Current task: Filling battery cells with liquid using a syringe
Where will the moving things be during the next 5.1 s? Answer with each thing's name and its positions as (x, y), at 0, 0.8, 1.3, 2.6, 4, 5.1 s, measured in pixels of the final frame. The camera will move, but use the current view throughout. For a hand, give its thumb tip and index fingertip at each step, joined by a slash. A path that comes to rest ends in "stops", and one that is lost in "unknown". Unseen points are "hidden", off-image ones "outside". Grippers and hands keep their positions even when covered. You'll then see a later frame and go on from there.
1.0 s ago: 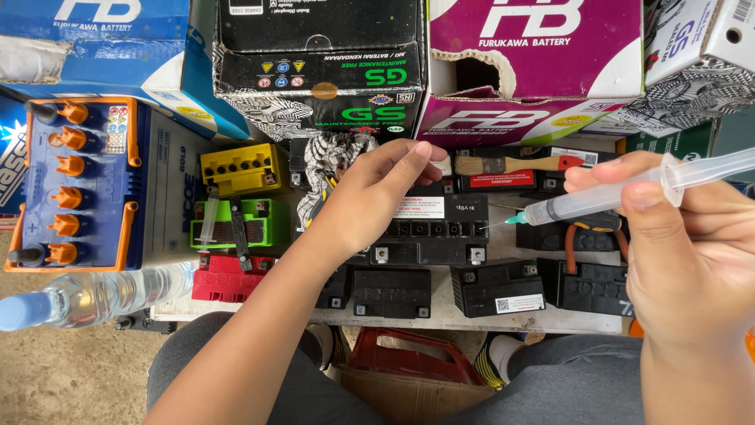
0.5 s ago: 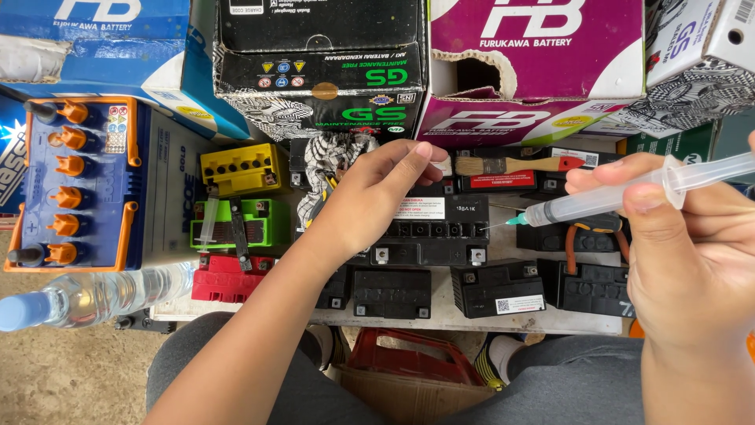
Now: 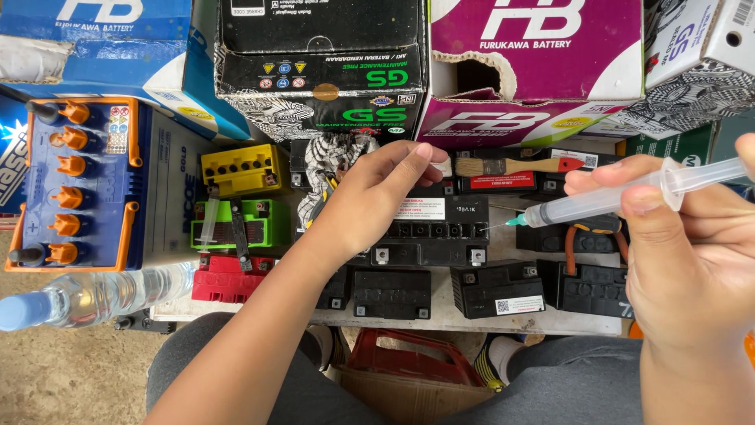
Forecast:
clear plastic syringe with green needle hub: (617, 197) (616, 198) (614, 198) (606, 204) outside outside
left hand: (424, 149)/(447, 165) (424, 149)/(448, 164) (424, 148)/(447, 165) (424, 149)/(446, 166) (512, 275)/(534, 261) outside
right hand: (640, 188)/(709, 131) (643, 191)/(715, 142) (643, 192)/(708, 150) (628, 191)/(694, 158) outside outside

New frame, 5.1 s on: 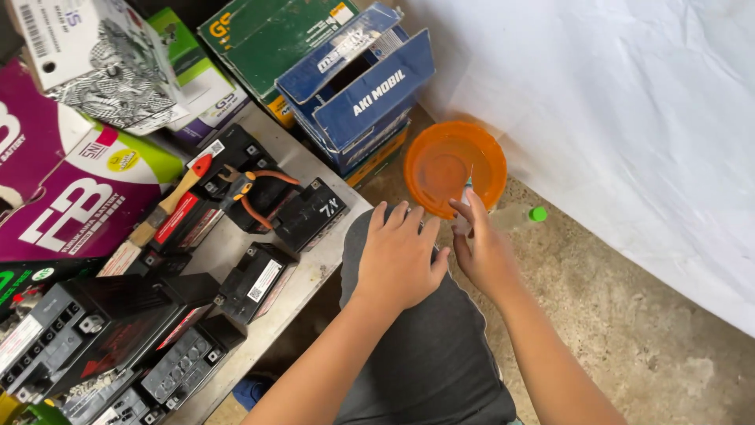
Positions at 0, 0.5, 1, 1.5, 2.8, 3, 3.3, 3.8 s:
clear plastic syringe with green needle hub: (467, 201) (473, 188) (468, 180) (459, 174) stops
left hand: (445, 249)/(434, 219) (462, 232)/(458, 219) (463, 226)/(463, 213) (464, 215)/(461, 202) (460, 209)/(456, 204) (458, 208)/(455, 205) (455, 208)/(455, 210) (453, 208)/(453, 216)
right hand: (458, 231)/(471, 188) (462, 219)/(474, 170) (468, 212)/(473, 164) (456, 199)/(453, 186) stops

